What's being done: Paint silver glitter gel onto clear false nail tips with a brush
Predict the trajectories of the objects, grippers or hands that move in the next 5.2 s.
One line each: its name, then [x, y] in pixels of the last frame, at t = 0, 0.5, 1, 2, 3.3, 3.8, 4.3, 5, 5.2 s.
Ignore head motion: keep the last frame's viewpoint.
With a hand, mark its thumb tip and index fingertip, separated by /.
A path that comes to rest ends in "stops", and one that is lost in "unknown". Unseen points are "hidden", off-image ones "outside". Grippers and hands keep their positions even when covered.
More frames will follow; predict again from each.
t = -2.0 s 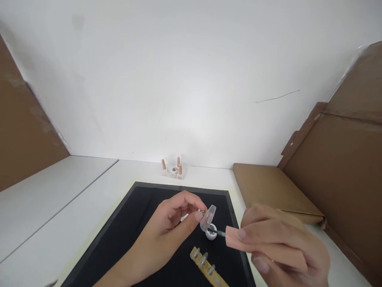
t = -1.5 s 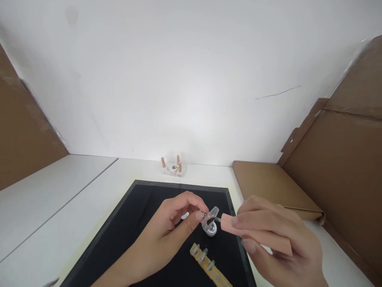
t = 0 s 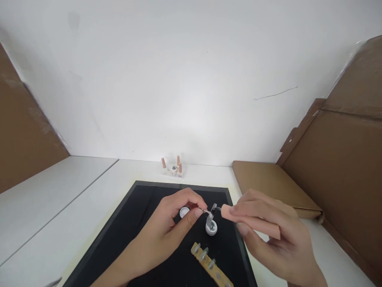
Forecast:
peach-handled nail brush: [247, 220] [245, 223] [245, 227] [246, 234] [249, 223] [246, 215] [246, 219] [241, 226] [241, 227]
right hand: [241, 217]/[228, 217] [239, 221]/[225, 222] [240, 226]/[227, 229] [238, 231]/[228, 234] [239, 225]/[230, 223] [240, 217]/[230, 214] [238, 222]/[228, 219] [241, 228]/[224, 235] [241, 229]/[224, 237]

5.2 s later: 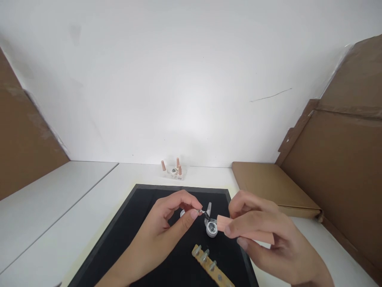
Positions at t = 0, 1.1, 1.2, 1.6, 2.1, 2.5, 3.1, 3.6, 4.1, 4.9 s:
peach-handled nail brush: [241, 229] [251, 225] [247, 225] [242, 218] [246, 216] [244, 228] [246, 218] [245, 228] [246, 221] [254, 231]
clear nail tip on metal stand: [208, 213] [209, 218] [209, 219] [213, 223] [212, 222] [212, 221] [212, 223] [213, 219] [214, 223] [211, 220]
left hand: [197, 207]/[201, 215] [196, 214]/[202, 220] [196, 215]/[203, 222] [198, 221]/[209, 227] [197, 220]/[208, 226] [199, 217]/[207, 224] [199, 218]/[207, 224] [200, 217]/[210, 223] [200, 222]/[211, 227] [197, 218]/[207, 223]
right hand: [242, 231]/[225, 240] [247, 229]/[233, 225] [249, 227]/[231, 224] [240, 216]/[228, 218] [244, 219]/[233, 216] [238, 230]/[227, 229] [238, 219]/[230, 214] [234, 230]/[227, 231] [236, 219]/[229, 216] [243, 236]/[235, 231]

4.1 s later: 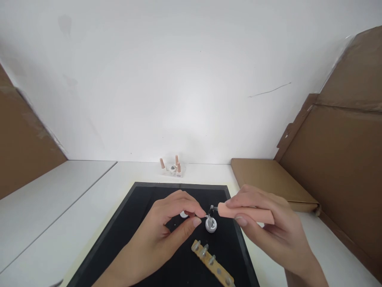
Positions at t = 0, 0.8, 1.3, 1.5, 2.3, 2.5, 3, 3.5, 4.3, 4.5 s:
peach-handled nail brush: [242, 213] [250, 223] [244, 220] [248, 211] [243, 213] [248, 219] [241, 217] stops
clear nail tip on metal stand: [211, 216] [208, 213] [209, 217] [207, 219] [206, 214] [205, 212] [204, 205] [200, 207] stops
left hand: [197, 215]/[208, 220] [193, 211]/[203, 216] [195, 214]/[206, 219] [194, 214]/[203, 219] [195, 208]/[203, 216] [194, 206]/[201, 214] [194, 205]/[198, 209] [192, 204]/[196, 207] [195, 202]/[200, 205] [194, 202]/[198, 205]
right hand: [232, 211]/[225, 208] [239, 227]/[231, 222] [234, 221]/[228, 218] [237, 210]/[230, 207] [234, 215]/[227, 213] [238, 220]/[231, 217] [230, 215]/[226, 219] [230, 214]/[226, 218] [228, 218]/[220, 217] [230, 217]/[224, 216]

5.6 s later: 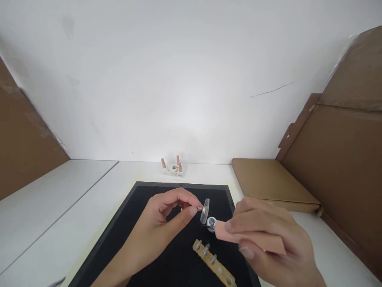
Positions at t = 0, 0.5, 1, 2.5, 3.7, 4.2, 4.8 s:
peach-handled nail brush: [246, 237] [245, 223] [245, 235] [244, 234] [247, 224] [248, 223] [249, 207]
clear nail tip on metal stand: [205, 210] [207, 219] [208, 213] [207, 214] [209, 223] [208, 219] [200, 210]
left hand: [196, 206]/[201, 211] [196, 214]/[203, 221] [197, 208]/[203, 215] [195, 211]/[203, 217] [195, 218]/[206, 231] [195, 215]/[203, 225] [196, 203]/[204, 203]
right hand: [233, 235]/[224, 234] [236, 220]/[228, 218] [232, 229]/[222, 234] [246, 233]/[231, 249] [249, 225]/[231, 234] [250, 224]/[235, 235] [250, 208]/[234, 209]

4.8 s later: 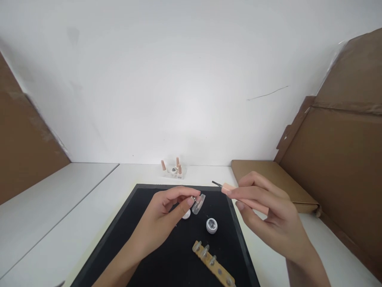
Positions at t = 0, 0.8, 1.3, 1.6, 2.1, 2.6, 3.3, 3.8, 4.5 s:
peach-handled nail brush: [241, 197] [274, 198] [280, 197] [285, 198] [295, 200] [300, 202] [281, 193] [246, 205] [229, 210]
clear nail tip on metal stand: [198, 203] [186, 224] [195, 235] [190, 233] stops
small white jar of silver glitter gel: [211, 226] [211, 226] [211, 226] [211, 226] [211, 226] [213, 226] [208, 188] [194, 194] [197, 199]
left hand: [194, 196]/[201, 197] [193, 226]/[190, 231] [196, 236]/[198, 239] [191, 238]/[194, 238] [190, 236]/[202, 215] [218, 241]/[225, 213] [215, 195]/[213, 173] [195, 197]/[191, 177] [196, 201]/[199, 176]
right hand: [242, 198]/[227, 199] [269, 199]/[258, 198] [274, 197]/[263, 196] [278, 199]/[267, 196] [288, 200]/[277, 198] [292, 202]/[283, 201] [274, 196]/[263, 193] [243, 206]/[227, 200] [228, 211]/[214, 207]

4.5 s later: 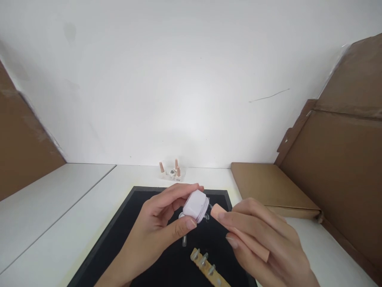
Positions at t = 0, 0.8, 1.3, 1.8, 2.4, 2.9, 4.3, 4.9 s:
peach-handled nail brush: [236, 230] [234, 221] [236, 203] [244, 199] [254, 198] [263, 203] [277, 218] [268, 205]
clear nail tip on metal stand: [184, 240] [184, 240] [184, 240] [184, 240] [184, 240] hidden [183, 226] [213, 197]
small white jar of silver glitter gel: hidden hidden hidden [207, 199] [216, 221] [219, 234] [216, 238] [216, 238]
left hand: [198, 216]/[200, 187] [203, 217]/[211, 193] [200, 211]/[209, 188] [201, 208]/[201, 186] [217, 231]/[218, 216] [218, 250]/[218, 217] [190, 228]/[188, 232] [229, 205]/[220, 211]
right hand: [234, 230]/[218, 225] [224, 223]/[213, 219] [233, 191]/[222, 205] [245, 182]/[233, 198] [252, 181]/[243, 195] [261, 186]/[249, 201] [274, 195]/[261, 213] [276, 193]/[250, 198]

